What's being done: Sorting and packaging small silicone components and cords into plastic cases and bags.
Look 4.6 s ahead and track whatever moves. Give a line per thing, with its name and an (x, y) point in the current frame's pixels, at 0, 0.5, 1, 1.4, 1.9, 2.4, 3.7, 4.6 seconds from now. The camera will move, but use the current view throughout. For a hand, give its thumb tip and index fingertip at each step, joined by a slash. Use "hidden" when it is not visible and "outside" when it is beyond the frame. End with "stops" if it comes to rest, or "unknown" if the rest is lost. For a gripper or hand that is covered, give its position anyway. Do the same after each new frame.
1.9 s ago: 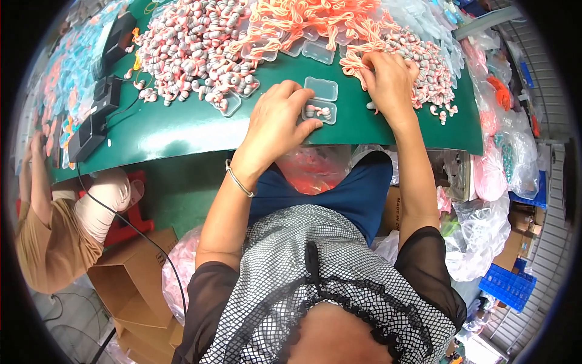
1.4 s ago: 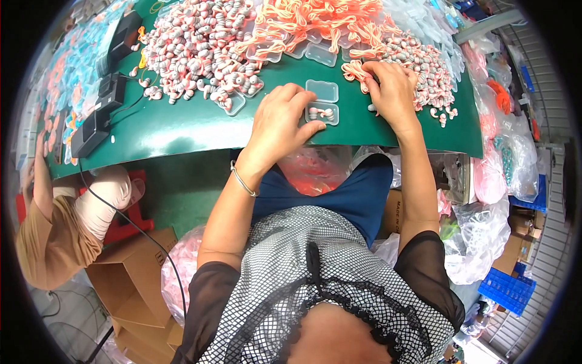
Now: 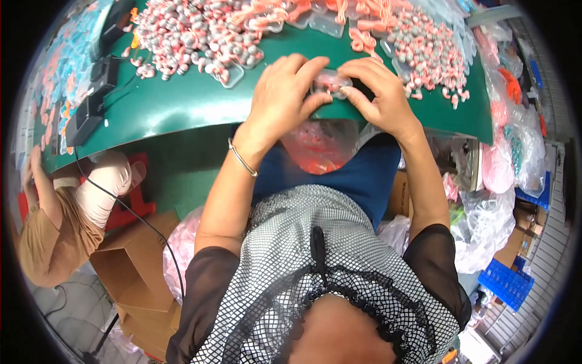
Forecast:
small clear plastic case with earplugs: (331, 84) (335, 114) hidden hidden hidden hidden hidden hidden
large clear plastic bag: hidden hidden hidden hidden hidden (351, 141) (368, 194) (400, 240)
left hand: (327, 96)/(326, 60) (330, 123)/(324, 102) (314, 139)/(315, 132) (290, 141)/(291, 132) (286, 146)/(285, 137) (302, 141)/(299, 135) (326, 223)/(340, 199) (337, 292)/(345, 273)
right hand: (343, 90)/(344, 72) (335, 123)/(337, 105) (327, 158)/(328, 151) (318, 153)/(316, 149) (331, 155)/(331, 151) (365, 150)/(362, 147) (419, 226)/(417, 209) (492, 258)/(501, 232)

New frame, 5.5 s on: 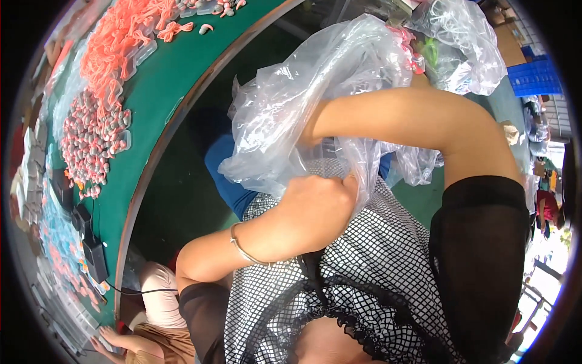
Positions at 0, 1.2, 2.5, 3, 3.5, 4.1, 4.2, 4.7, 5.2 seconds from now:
large clear plastic bag: (309, 105) (307, 134) (304, 137) (295, 146) (269, 153) (268, 154) (268, 155) (268, 151) (266, 130)
left hand: (343, 202)/(342, 187) (296, 206)/(306, 189) (273, 238)/(295, 210) (272, 270)/(307, 238) (291, 261)/(310, 237) (292, 258)/(302, 233) (288, 256)/(299, 229) (300, 248)/(308, 225) (302, 201)/(299, 178)
right hand: (308, 143)/(295, 134) (288, 138)/(281, 135) (298, 105)/(286, 102) (279, 128)/(263, 124) (265, 142)/(253, 134) (274, 144)/(266, 137) (276, 146)/(269, 138) (282, 139)/(278, 132) (269, 134)/(262, 127)

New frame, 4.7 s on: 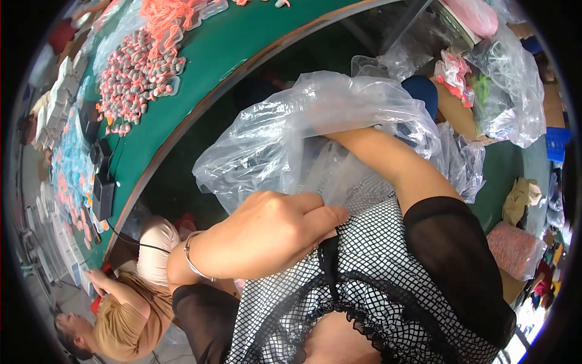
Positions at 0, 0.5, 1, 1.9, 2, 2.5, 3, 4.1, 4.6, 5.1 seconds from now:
large clear plastic bag: (314, 136) (317, 117) (323, 135) (321, 144) (324, 142) (327, 145) (324, 144) (319, 121) (321, 113) (314, 114)
left hand: (328, 236)/(343, 216) (343, 191)/(346, 169) (299, 142)/(307, 118) (311, 151)/(312, 150) (313, 153)/(317, 153) (315, 152)/(317, 148) (317, 151)/(318, 145) (309, 130)/(309, 128) (315, 122)/(315, 111) (318, 113)/(317, 104)
right hand: (326, 132)/(323, 124) (314, 123)/(309, 115) (305, 112)/(290, 114) (330, 144)/(329, 142) (333, 142)/(331, 141) (328, 140)/(328, 142) (329, 138)/(329, 139) (304, 75)/(298, 75) (317, 69)/(314, 67) (319, 93)/(317, 90)

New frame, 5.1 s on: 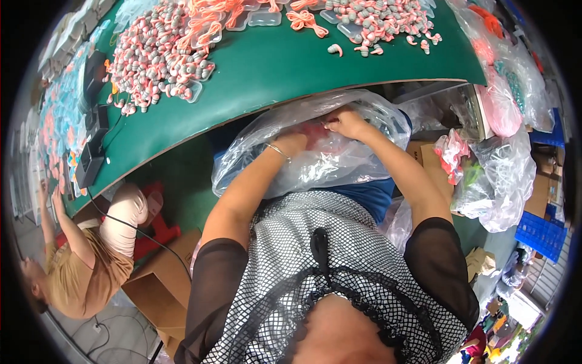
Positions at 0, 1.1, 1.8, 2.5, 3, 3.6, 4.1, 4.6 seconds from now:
large clear plastic bag: (314, 146) (304, 145) (300, 133) (289, 127) hidden hidden hidden hidden
clear plastic bag of packed orange cases: hidden hidden (316, 168) (316, 168) (326, 132) (304, 135) (307, 129) (311, 134)
left hand: (319, 151)/(321, 139) (321, 188)/(322, 159) (305, 155)/(298, 106) (300, 152)/(310, 144) (336, 172)/(344, 163) (316, 175)/(319, 165) (276, 147)/(278, 141) (312, 141)/(316, 134)
right hand: (326, 127)/(325, 122) (296, 49)/(296, 28) (359, 123)/(354, 115) (342, 146)/(339, 128) (363, 174)/(360, 169) (320, 154)/(320, 147) (299, 170)/(295, 164) (286, 182)/(281, 182)

